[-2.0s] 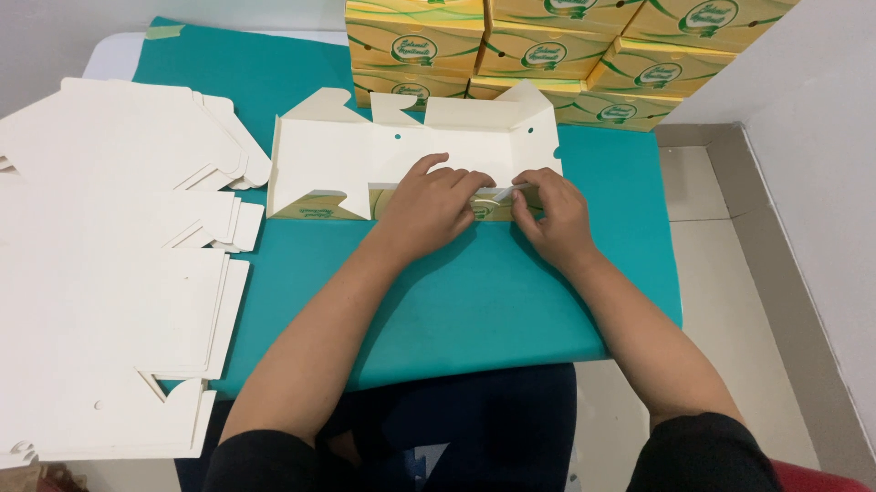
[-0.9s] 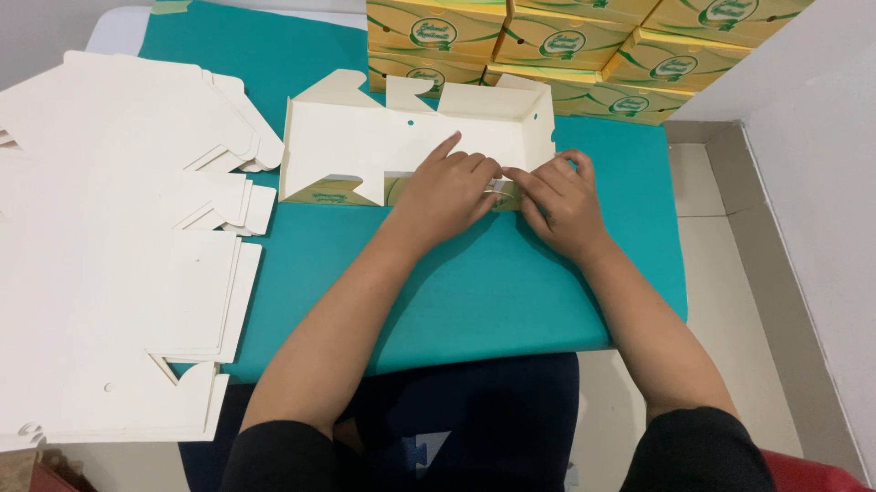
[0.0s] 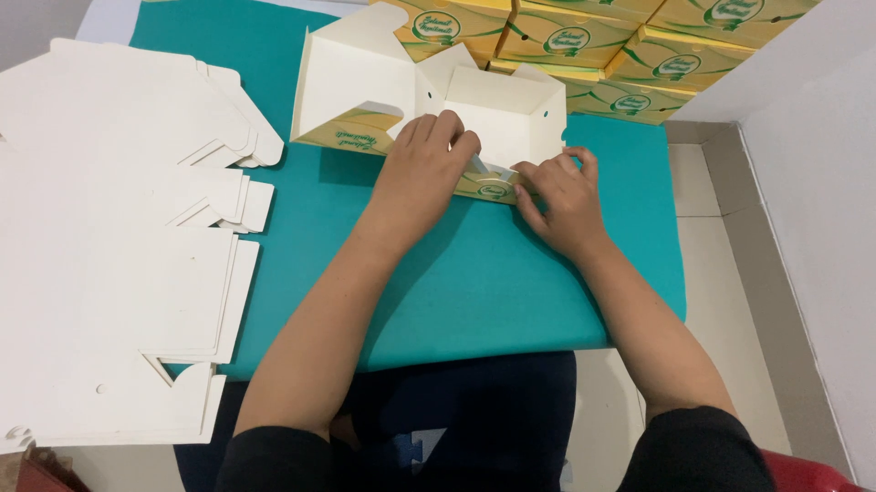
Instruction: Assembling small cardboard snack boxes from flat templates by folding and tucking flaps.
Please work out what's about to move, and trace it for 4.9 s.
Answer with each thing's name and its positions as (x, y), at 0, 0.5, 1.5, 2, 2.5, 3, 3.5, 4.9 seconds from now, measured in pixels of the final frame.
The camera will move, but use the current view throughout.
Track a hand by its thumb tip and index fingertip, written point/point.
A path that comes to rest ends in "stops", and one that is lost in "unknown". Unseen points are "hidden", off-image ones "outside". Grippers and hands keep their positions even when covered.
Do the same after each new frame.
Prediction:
yellow snack box: (452, 123) (462, 122) (470, 125) (561, 165) (530, 152) (541, 120) (545, 123) (540, 130)
left hand: (453, 158)/(463, 148) (484, 166)/(495, 160) (496, 200)/(508, 190) (532, 229)/(532, 236) (418, 106)/(444, 84) (502, 195)/(496, 169) (490, 169)/(487, 161) (488, 181)/(481, 174)
right hand: (514, 182)/(513, 165) (510, 187)/(508, 173) (610, 158)/(590, 138) (596, 154)/(615, 93) (560, 196)/(562, 185) (533, 179)/(542, 170) (537, 173)/(547, 161) (523, 190)/(515, 172)

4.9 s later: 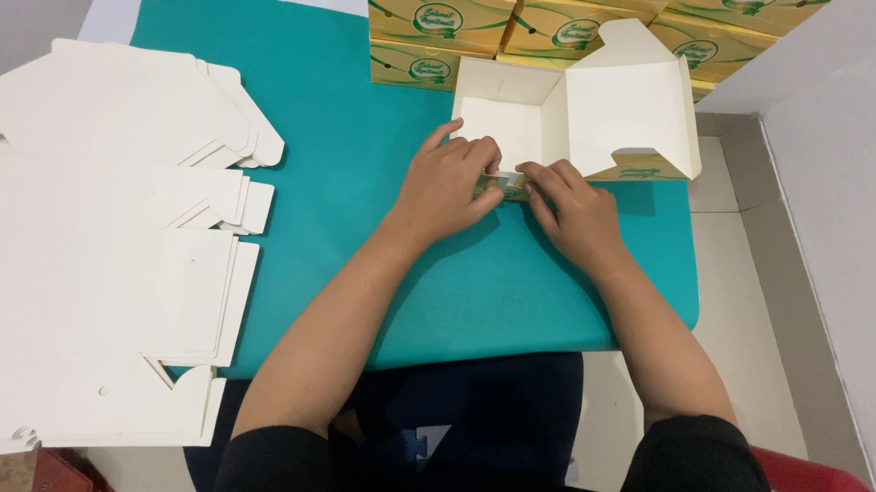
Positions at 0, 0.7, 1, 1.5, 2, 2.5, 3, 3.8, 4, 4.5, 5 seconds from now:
yellow snack box: (550, 126) (550, 125) (550, 123) (552, 124) (547, 134) (498, 154) (514, 151) (520, 159) stops
left hand: (496, 180)/(488, 172) (477, 166)/(469, 158) (478, 183)/(497, 154) (496, 184)/(516, 159) (493, 156)/(512, 102) (434, 118)/(449, 102) (437, 105)/(460, 97) (461, 117)/(444, 63) (489, 133)/(474, 61) (482, 137)/(471, 69) (483, 146)/(470, 70)
right hand: (532, 188)/(524, 170) (531, 185)/(525, 170) (531, 187)/(526, 172) (528, 189)/(538, 183) (531, 188)/(548, 191) (542, 197)/(541, 191) (571, 164)/(572, 179) (621, 157)/(590, 142) (612, 172)/(596, 136) (594, 166)/(606, 131) (592, 172)/(602, 137)

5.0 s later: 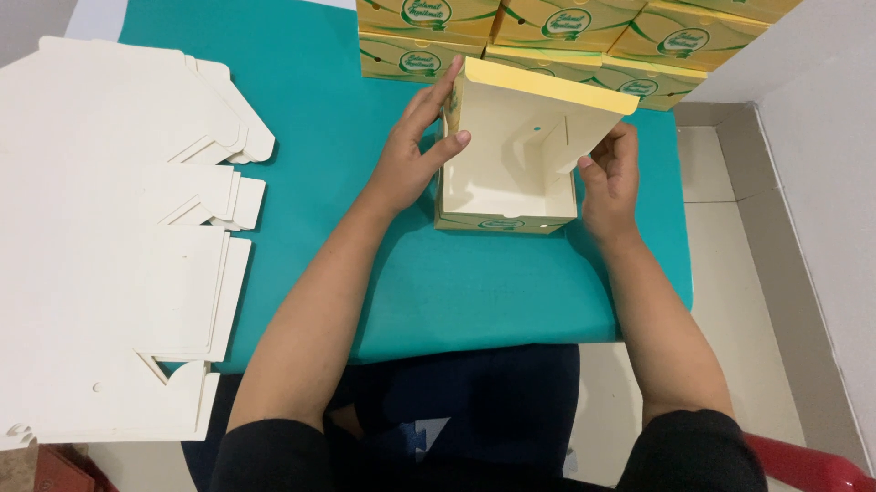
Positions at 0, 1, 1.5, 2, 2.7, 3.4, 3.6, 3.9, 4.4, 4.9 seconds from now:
yellow snack box: (516, 150) (513, 155) (517, 144) (512, 144) (509, 140) (505, 123) (470, 90) outside outside outside
left hand: (472, 139)/(458, 62) (460, 152)/(465, 74) (474, 147)/(471, 75) (491, 174)/(475, 108) (476, 162)/(475, 112) (448, 103)/(438, 128) (387, 155)/(376, 95) (323, 4)/outside outside (11, 268)/outside
right hand: (583, 165)/(593, 130) (600, 165)/(600, 128) (579, 170)/(594, 100) (554, 173)/(548, 144) (559, 176)/(546, 134) (543, 180)/(577, 120) (526, 160)/(556, 86) (472, 7)/outside outside (207, 309)/(185, 268)

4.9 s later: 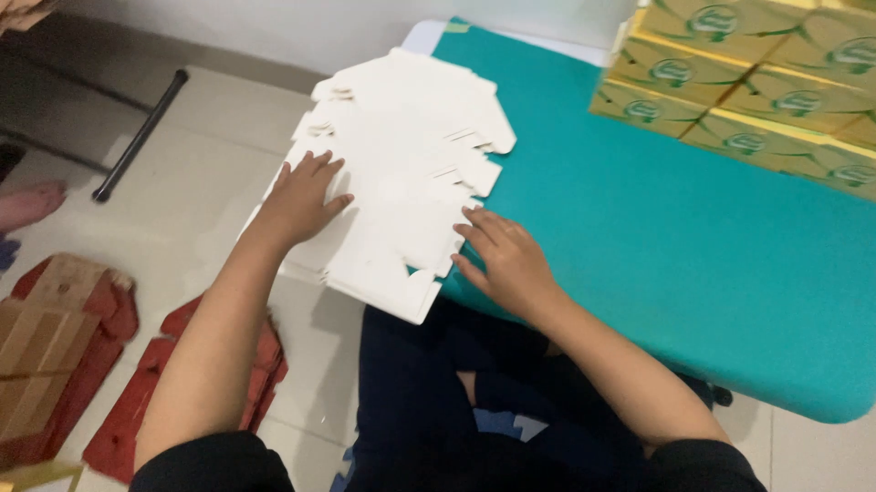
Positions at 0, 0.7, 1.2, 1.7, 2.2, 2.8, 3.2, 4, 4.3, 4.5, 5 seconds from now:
white and yellow cardboard box template: (383, 184) (400, 180) (407, 171) (540, 204) (653, 252) (647, 247) (648, 247) (651, 250) (657, 263) (658, 252) (657, 250)
left hand: (346, 198)/(337, 164) (301, 256)/(296, 219) (287, 213)/(288, 208) (424, 282)/(440, 275) (580, 287)/(599, 281) (600, 373)/(612, 314) (609, 369)/(614, 313) (606, 353)/(621, 314) (654, 394)/(685, 367) (656, 386)/(682, 341) (658, 378)/(656, 299)
right hand: (458, 259)/(457, 226) (418, 299)/(418, 268) (420, 266)/(411, 249) (621, 307)/(599, 297) (729, 358)/(761, 332) (622, 340)/(624, 306) (676, 363)/(681, 331) (672, 356)/(675, 332) (700, 365)/(703, 357) (727, 297)/(728, 283) (692, 277)/(688, 252)

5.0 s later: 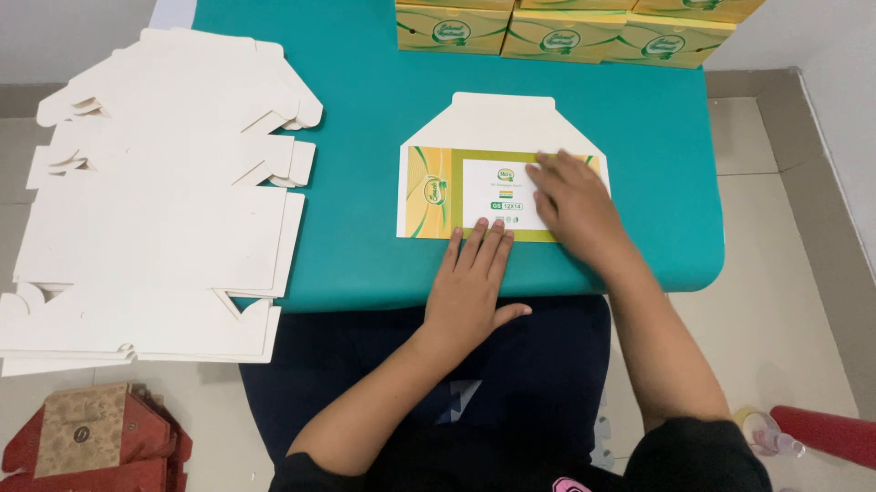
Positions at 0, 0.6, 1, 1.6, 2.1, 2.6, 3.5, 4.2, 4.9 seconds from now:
white and yellow cardboard box template: (504, 178) (505, 180) (506, 181) (501, 179) (516, 182) (545, 166) (488, 128) stops
left hand: (532, 312)/(509, 234) (519, 306)/(502, 239) (496, 312)/(454, 240) (479, 282)/(449, 231) (458, 246)/(415, 204) (448, 204)/(415, 166) (510, 227)/(485, 174) (513, 244)/(487, 206) (511, 251)/(492, 201)
right hand: (539, 197)/(530, 172) (520, 254)/(518, 234) (555, 252)/(557, 243) (559, 252)/(575, 230) (563, 249)/(617, 207) (552, 271)/(574, 239) (506, 202)/(517, 166) (548, 195)/(551, 191) (572, 131)/(598, 94)

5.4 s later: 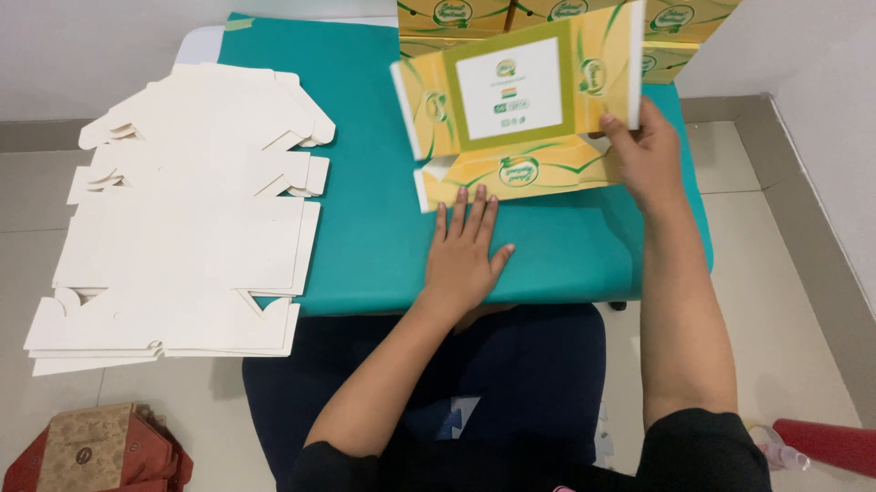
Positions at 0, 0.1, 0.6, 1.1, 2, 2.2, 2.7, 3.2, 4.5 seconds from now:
white and yellow cardboard box template: (517, 112) (582, 82) (537, 195) (505, 198) stops
left hand: (514, 245)/(494, 199) (511, 243)/(484, 195) (409, 226)/(390, 172) (370, 250)/(365, 222) (396, 265)/(391, 238) (394, 260)/(388, 232) (393, 255)/(385, 234) (391, 242)/(387, 245) (398, 256)/(393, 238)
right hand: (600, 120)/(605, 108) (673, 115)/(680, 96) (520, 261)/(496, 240) (407, 291)/(401, 253) (411, 266)/(398, 240) (415, 271)/(400, 241) (425, 278)/(409, 256) (421, 289)/(414, 276) (460, 303)/(447, 259)

